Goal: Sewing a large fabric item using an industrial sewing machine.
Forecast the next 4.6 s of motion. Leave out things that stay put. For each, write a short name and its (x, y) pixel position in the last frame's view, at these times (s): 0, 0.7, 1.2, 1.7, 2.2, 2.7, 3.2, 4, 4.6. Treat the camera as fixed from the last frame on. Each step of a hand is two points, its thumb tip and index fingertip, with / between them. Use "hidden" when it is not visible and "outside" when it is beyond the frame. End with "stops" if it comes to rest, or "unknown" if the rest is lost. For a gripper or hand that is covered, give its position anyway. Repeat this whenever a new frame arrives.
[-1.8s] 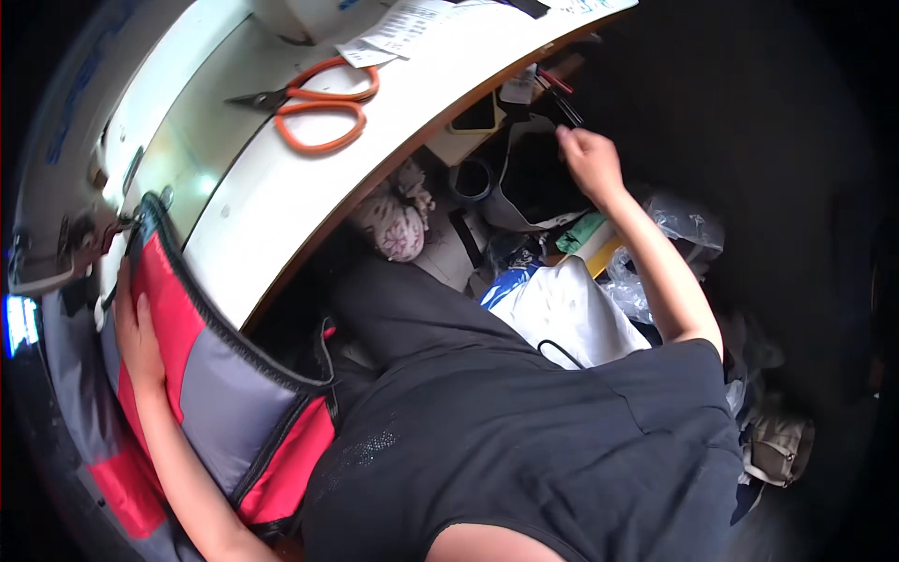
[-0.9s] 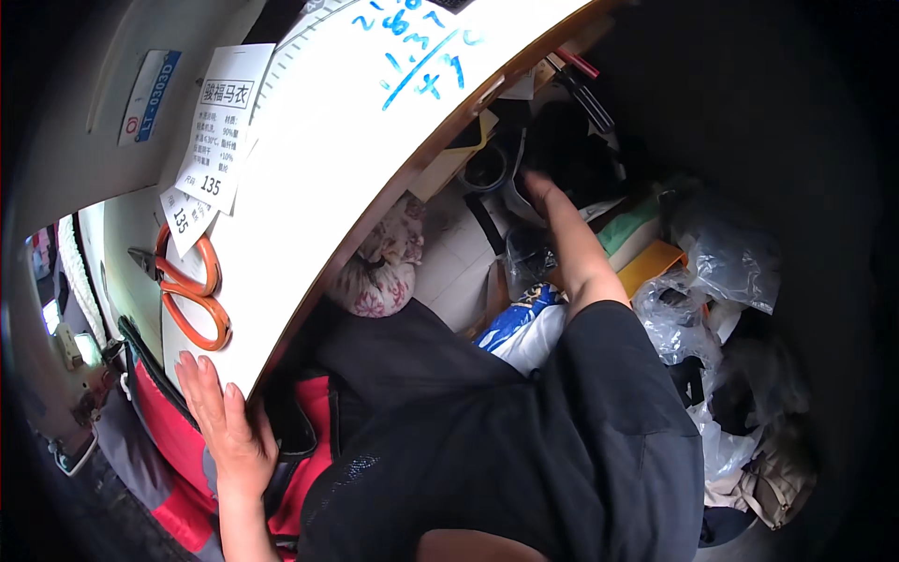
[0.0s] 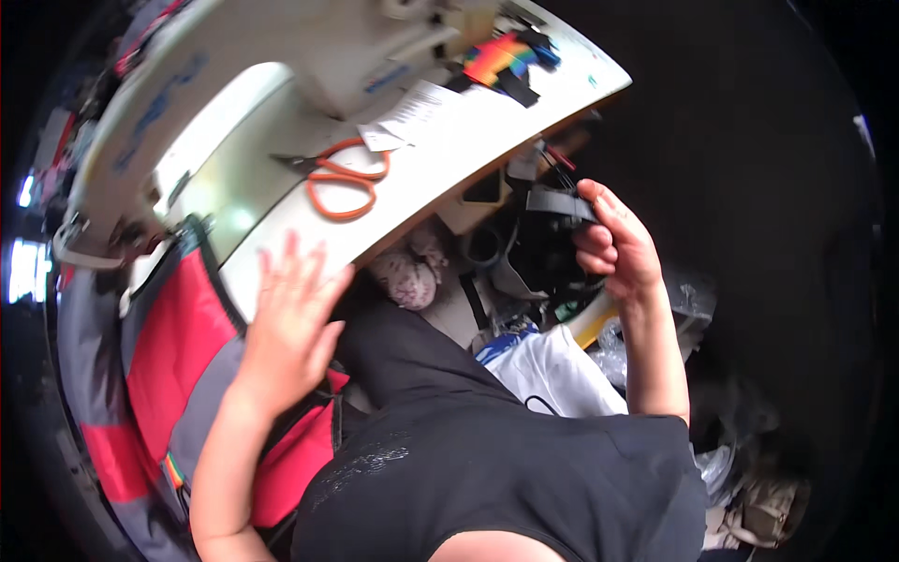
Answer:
large red and gray padded blanket: (176, 372) (176, 372) (176, 372) (176, 372) (141, 378) (145, 369) (148, 382) (146, 374) (131, 382)
black strap with webbing patch: (559, 205) (213, 367) (212, 399) (178, 269) (202, 258) (201, 264) (202, 266) (202, 264) (214, 252)
left hand: (330, 333)/(349, 273) (186, 394)/(199, 371) (198, 419)/(188, 403) (148, 304)/(147, 297) (195, 281)/(190, 266) (191, 297)/(188, 277) (201, 303)/(194, 280) (198, 306)/(193, 278) (212, 306)/(199, 272)
right hand: (602, 199)/(580, 185) (288, 359)/(271, 331) (282, 422)/(269, 389) (224, 226)/(220, 225) (244, 232)/(229, 234) (250, 233)/(239, 233) (257, 237)/(239, 236) (255, 237)/(236, 239) (208, 211)/(198, 191)

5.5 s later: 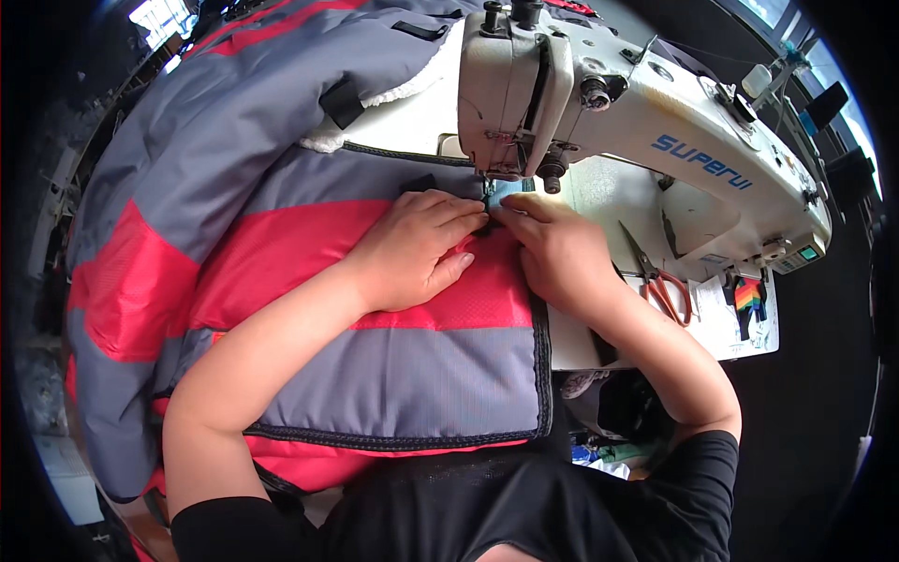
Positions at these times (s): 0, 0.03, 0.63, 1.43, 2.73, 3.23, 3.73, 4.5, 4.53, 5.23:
large red and gray padded blanket: (260, 232) (261, 230) (264, 225) (258, 226) (258, 218) (251, 222) (267, 233) (290, 366) (293, 367) (285, 277)
black strap with webbing patch: (490, 214) (489, 216) (485, 219) (484, 219) (566, 208) (562, 202) (445, 170) (448, 160) (451, 158) (472, 197)
orange-handled scissors: (656, 281) (656, 281) (656, 281) (656, 281) (631, 245) (673, 263) (686, 278) (686, 278) (686, 278) hidden
left hand: (467, 258)/(481, 222) (467, 258)/(481, 222) (460, 256)/(481, 220) (457, 259)/(474, 233) (460, 224)/(470, 207) (461, 216)/(470, 200) (305, 157)/(317, 127) (406, 249)/(403, 211) (425, 247)/(427, 202) (457, 250)/(474, 223)
right hand: (534, 235)/(508, 210) (529, 237)/(502, 212) (519, 236)/(497, 217) (523, 253)/(495, 232) (627, 289)/(616, 263) (639, 317)/(642, 285) (325, 386)/(300, 353) (611, 406)/(601, 400) (618, 404)/(608, 398) (552, 242)/(538, 231)

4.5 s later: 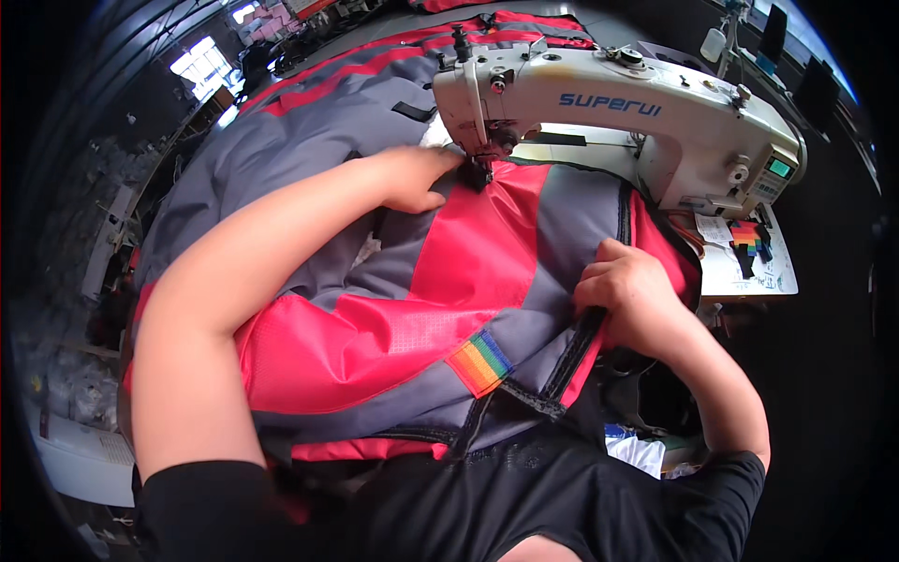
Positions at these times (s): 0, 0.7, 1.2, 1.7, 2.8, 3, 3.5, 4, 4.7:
large red and gray padded blanket: (344, 274) (349, 230) (347, 276) (347, 247) (338, 263) (337, 262) (340, 263) (347, 265) (351, 269)
black strap with webbing patch: (472, 169) (491, 197) (489, 208) (489, 207) (479, 199) stops
left hand: (442, 212)/(445, 187) (469, 218)/(479, 198) (457, 215)/(464, 216) (461, 246)/(463, 232) (460, 275)/(451, 269) (459, 272)/(450, 270) (459, 268)/(453, 243) (463, 268)/(474, 240) (482, 269)/(490, 244)
right hand: (607, 320)/(592, 309) (530, 196)/(523, 195) (492, 237)/(489, 229) (491, 247)/(490, 230) (487, 244)/(488, 241) (489, 248)/(490, 243) (488, 255)/(487, 246) (535, 220)/(542, 194) (577, 205)/(558, 178)

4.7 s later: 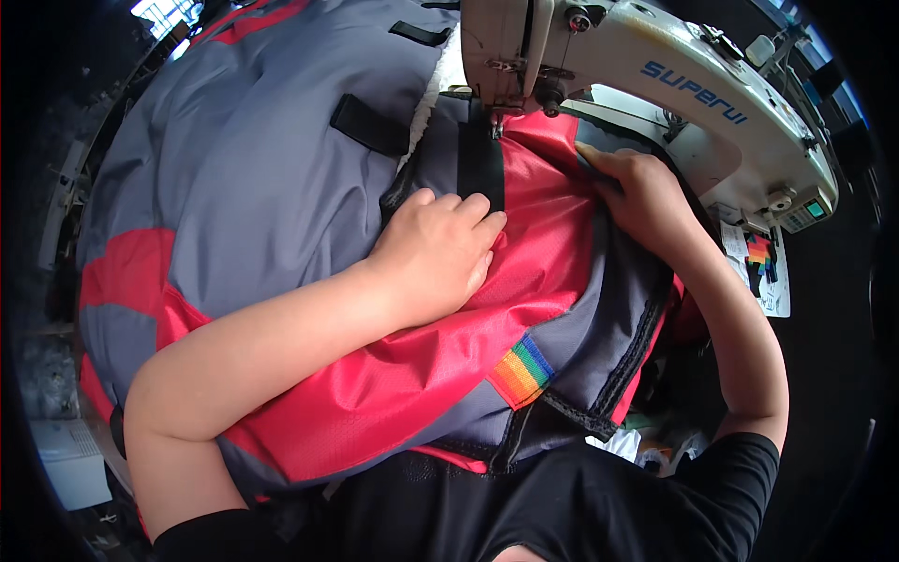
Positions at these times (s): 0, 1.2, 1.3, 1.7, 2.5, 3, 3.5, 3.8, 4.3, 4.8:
large red and gray padded blanket: (309, 246) (328, 263) (328, 293) (337, 217) (390, 206) (394, 216) (396, 213) (398, 206) (398, 195) (388, 207)
black strap with webbing patch: (480, 162) (466, 123) (467, 132) (467, 132) (547, 142) (511, 133) (518, 139) (527, 130) (556, 129) (556, 129)
left hand: (483, 254)/(495, 221) (474, 174)/(479, 148) (488, 246)/(476, 186) (267, 262)/(293, 156) (355, 126)/(365, 90) (347, 144)/(353, 101) unknown
right hand: (603, 185)/(584, 148) (573, 126)/(578, 117) (574, 127)/(578, 111) (568, 203)/(573, 180) (561, 173)/(584, 165) (468, 92)/(471, 86) (464, 108)/(459, 96) (507, 91)/(510, 88) (557, 103)/(561, 99) (565, 100)/(568, 103)

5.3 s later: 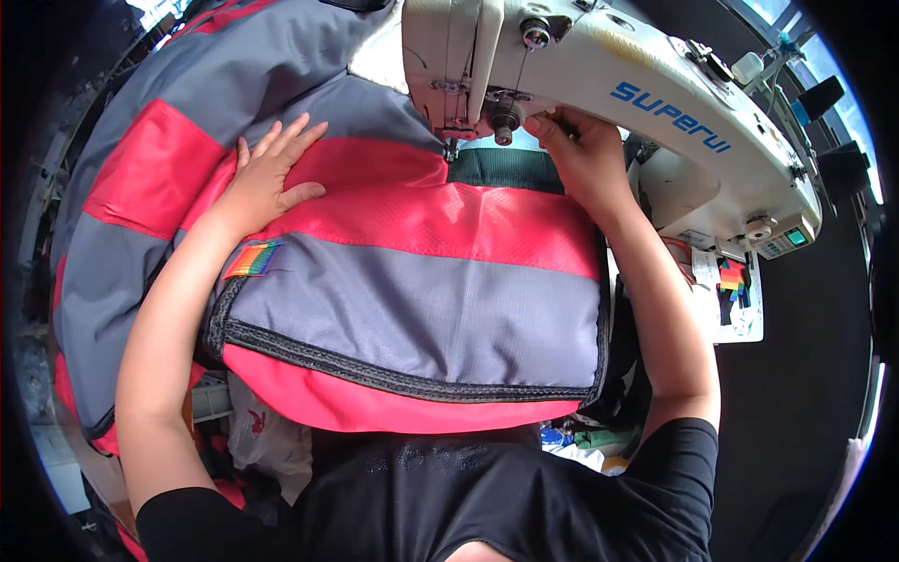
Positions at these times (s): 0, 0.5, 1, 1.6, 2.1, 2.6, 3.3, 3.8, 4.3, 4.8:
large red and gray padded blanket: (323, 239) (320, 229) (277, 208) (202, 177) (219, 198) (220, 141) (215, 134) (195, 146) (241, 235) (262, 285)
right hand: (528, 119)/(530, 122) (527, 129)/(535, 128) (531, 130)/(547, 128) (514, 239)/(509, 180) (507, 250)/(494, 210) (495, 191)/(483, 163) (503, 161)/(519, 163) (383, 346)/(412, 265) (528, 329)/(515, 277) (518, 218)/(522, 185)

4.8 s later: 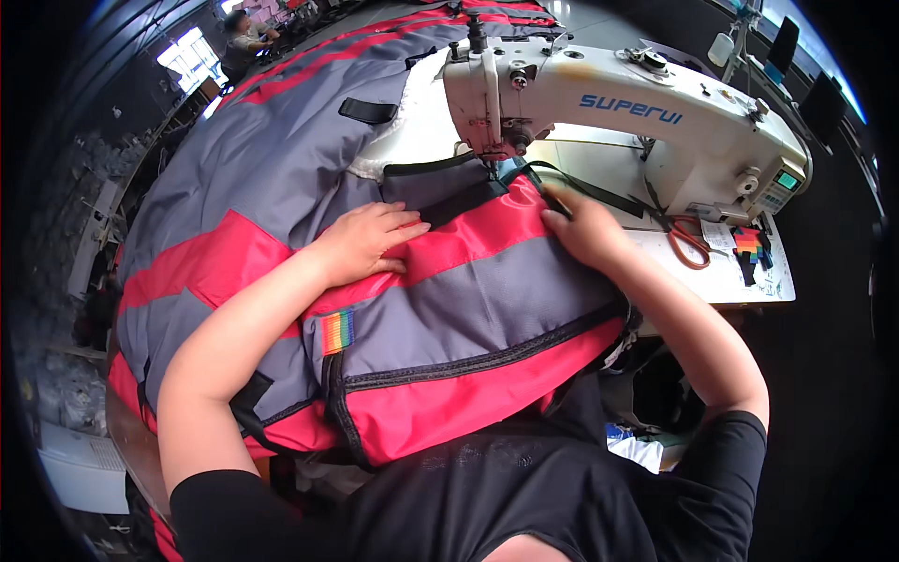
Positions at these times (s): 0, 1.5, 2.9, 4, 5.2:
large red and gray padded blanket: (351, 281) (369, 239) (374, 215) (380, 227) (377, 232)
black strap with webbing patch: (464, 202) (455, 156) (533, 168) stops
left hand: (394, 276)/(425, 226) (487, 218)/(486, 198) (402, 139)/(400, 126) (481, 221)/(483, 192) (401, 202)/(431, 183)
right hand: (550, 217)/(551, 194) (565, 143)/(562, 133) (555, 275)/(561, 246) (538, 136)/(552, 146) (553, 206)/(574, 206)

